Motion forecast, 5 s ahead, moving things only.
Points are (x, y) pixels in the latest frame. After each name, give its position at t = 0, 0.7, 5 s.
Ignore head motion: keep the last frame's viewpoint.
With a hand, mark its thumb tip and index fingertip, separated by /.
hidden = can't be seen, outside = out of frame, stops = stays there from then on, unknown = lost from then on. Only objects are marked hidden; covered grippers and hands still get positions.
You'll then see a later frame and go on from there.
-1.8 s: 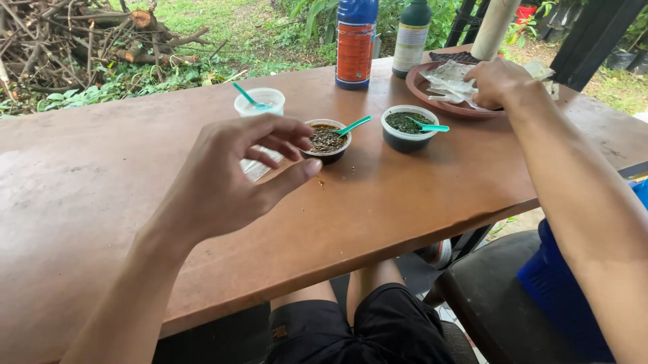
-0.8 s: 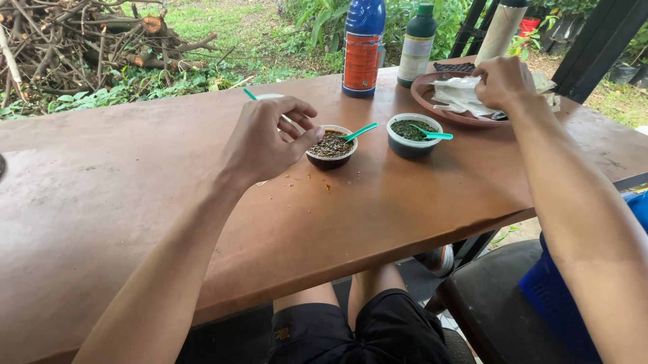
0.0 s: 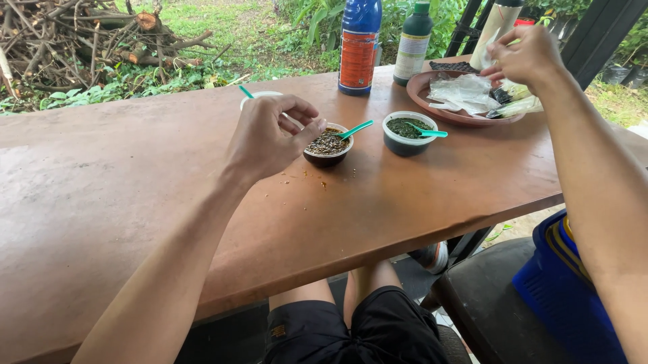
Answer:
small clear zip bag: (490, 56) (419, 16) hidden
black mesh pad: (453, 67) hidden (474, 36)
left hand: (323, 123)/(318, 122) (342, 75)/(340, 78) unknown
right hand: (487, 49)/(491, 55) (431, 45)/(432, 47) (484, 27)/(489, 24)

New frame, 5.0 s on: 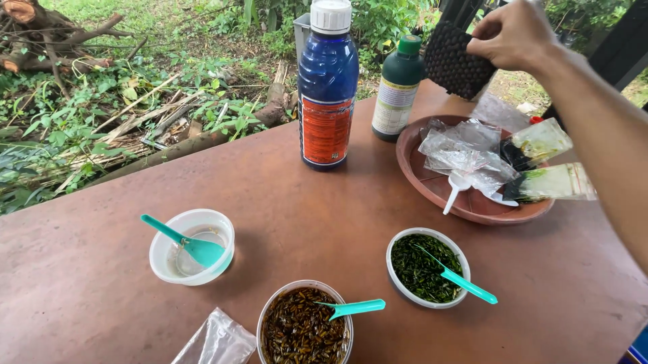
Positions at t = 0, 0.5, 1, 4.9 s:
black mesh pad: (458, 61) (453, 140) (456, 134) (456, 134)
right hand: (469, 47)/(474, 42) (466, 166)/(465, 160) (487, 322)/(470, 301) unknown

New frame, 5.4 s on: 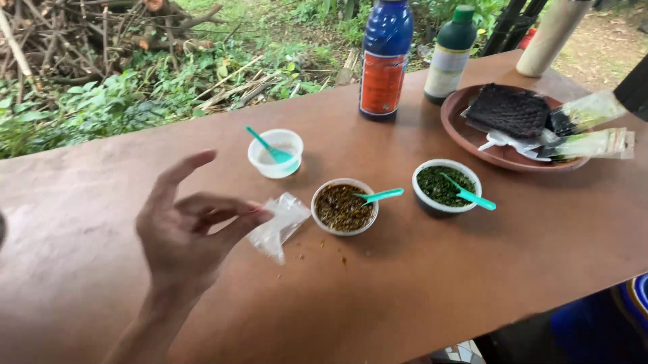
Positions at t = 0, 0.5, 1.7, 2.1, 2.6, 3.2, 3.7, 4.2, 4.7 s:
small clear zip bag: (270, 231) (314, 241) (333, 188) (340, 175) (330, 169) (325, 170) (329, 179) (350, 199) (358, 196)
left hand: (267, 217)/(215, 158) (310, 231)/(277, 165) (304, 185)/(302, 180) (305, 184)/(305, 181) (310, 187)/(307, 181) (301, 175)/(298, 173) (327, 202)/(327, 200) (343, 218)/(344, 217) (354, 238)/(319, 174)

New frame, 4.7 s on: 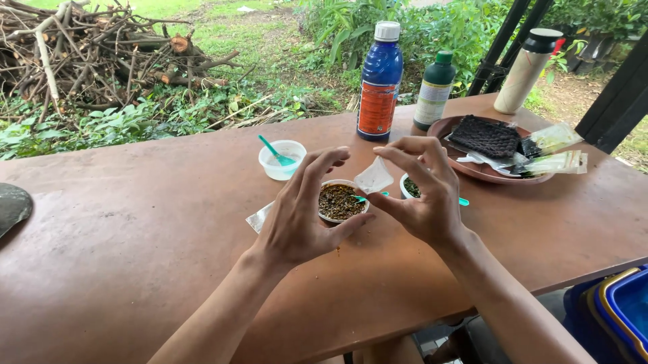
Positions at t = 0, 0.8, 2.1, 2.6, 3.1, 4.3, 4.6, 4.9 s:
small clear zip bag: (374, 177) (364, 179) (357, 161) (359, 151) (322, 156) (334, 186) (341, 190) (341, 188)
left hand: (370, 213)/(343, 148) (328, 166)/(311, 143) (308, 162)/(288, 135) (356, 186)/(318, 131) (339, 179)/(298, 127) (357, 198)/(349, 162) (358, 197)/(352, 168) (363, 198)/(358, 167)
right hand: (359, 187)/(379, 148) (374, 202)/(378, 150) (387, 172)/(397, 168) (381, 167)/(390, 162) (338, 165)/(341, 170) (345, 174)/(349, 168) (348, 175)/(351, 175) (352, 172)/(354, 176)

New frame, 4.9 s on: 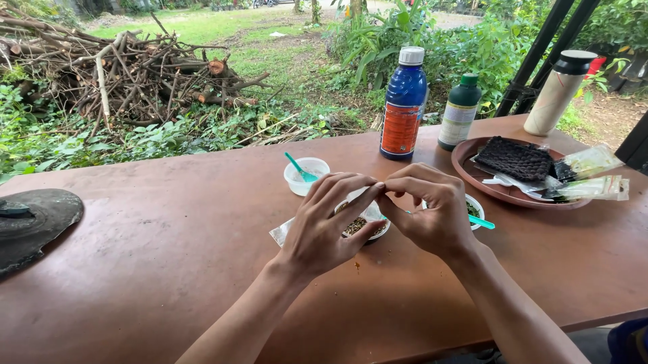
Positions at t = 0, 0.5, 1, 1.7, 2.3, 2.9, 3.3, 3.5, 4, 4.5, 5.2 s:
small clear zip bag: (364, 205) (361, 205) (365, 203) (349, 185) (347, 187) (350, 192) (369, 199) (368, 197) (368, 198) (367, 199) (358, 194)
left hand: (385, 216)/(382, 186) (380, 216)/(367, 167) (379, 213)/(370, 168) (352, 185)/(297, 133) (326, 172)/(300, 127) (355, 194)/(303, 119) (379, 225)/(344, 142) (380, 224)/(358, 160) (386, 223)/(368, 175) (380, 214)/(371, 179) (366, 196)/(357, 167)
right hand: (376, 190)/(377, 194) (375, 195)/(373, 192) (379, 192)/(377, 189) (373, 211)/(365, 176) (370, 202)/(363, 189) (367, 217)/(370, 152) (360, 229)/(362, 166) (360, 227)/(364, 171) (355, 225)/(359, 182) (357, 233)/(360, 178) (356, 238)/(356, 185)

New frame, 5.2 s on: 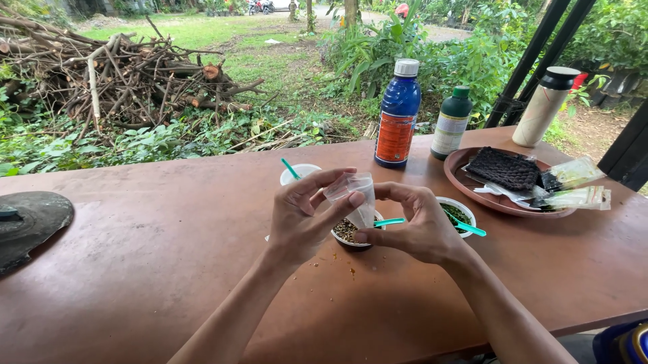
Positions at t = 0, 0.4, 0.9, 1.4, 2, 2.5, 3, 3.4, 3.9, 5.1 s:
small clear zip bag: (355, 198) (324, 178) (289, 173) (289, 173) (307, 168) (368, 208) (364, 208) (356, 204) (381, 217) (383, 205)
plastic cup of brown seeds with teal spoon: (356, 229) (356, 229) (356, 229) (344, 225) (347, 217) stops
plastic cup of green seeds with teal spoon: (449, 219) (449, 219) (449, 219) (449, 219) (449, 219) (449, 219) (443, 222) (415, 233) (403, 239) (403, 239)
left hand: (363, 200)/(354, 172) (341, 182)/(321, 149) (307, 171)/(280, 147) (306, 169)/(279, 147) (326, 174)/(297, 142) (380, 218)/(361, 178) (378, 216)/(360, 179) (372, 211)/(354, 176) (396, 239)/(387, 195) (379, 227)/(389, 216)
right hand: (352, 241)/(353, 190) (422, 159)/(431, 142) (351, 260)/(353, 173) (347, 253)/(343, 177) (349, 253)/(350, 160) (444, 252)/(449, 170) (438, 253)/(443, 178) (411, 265)/(413, 180) (393, 281)/(414, 168) (397, 231)/(409, 217)

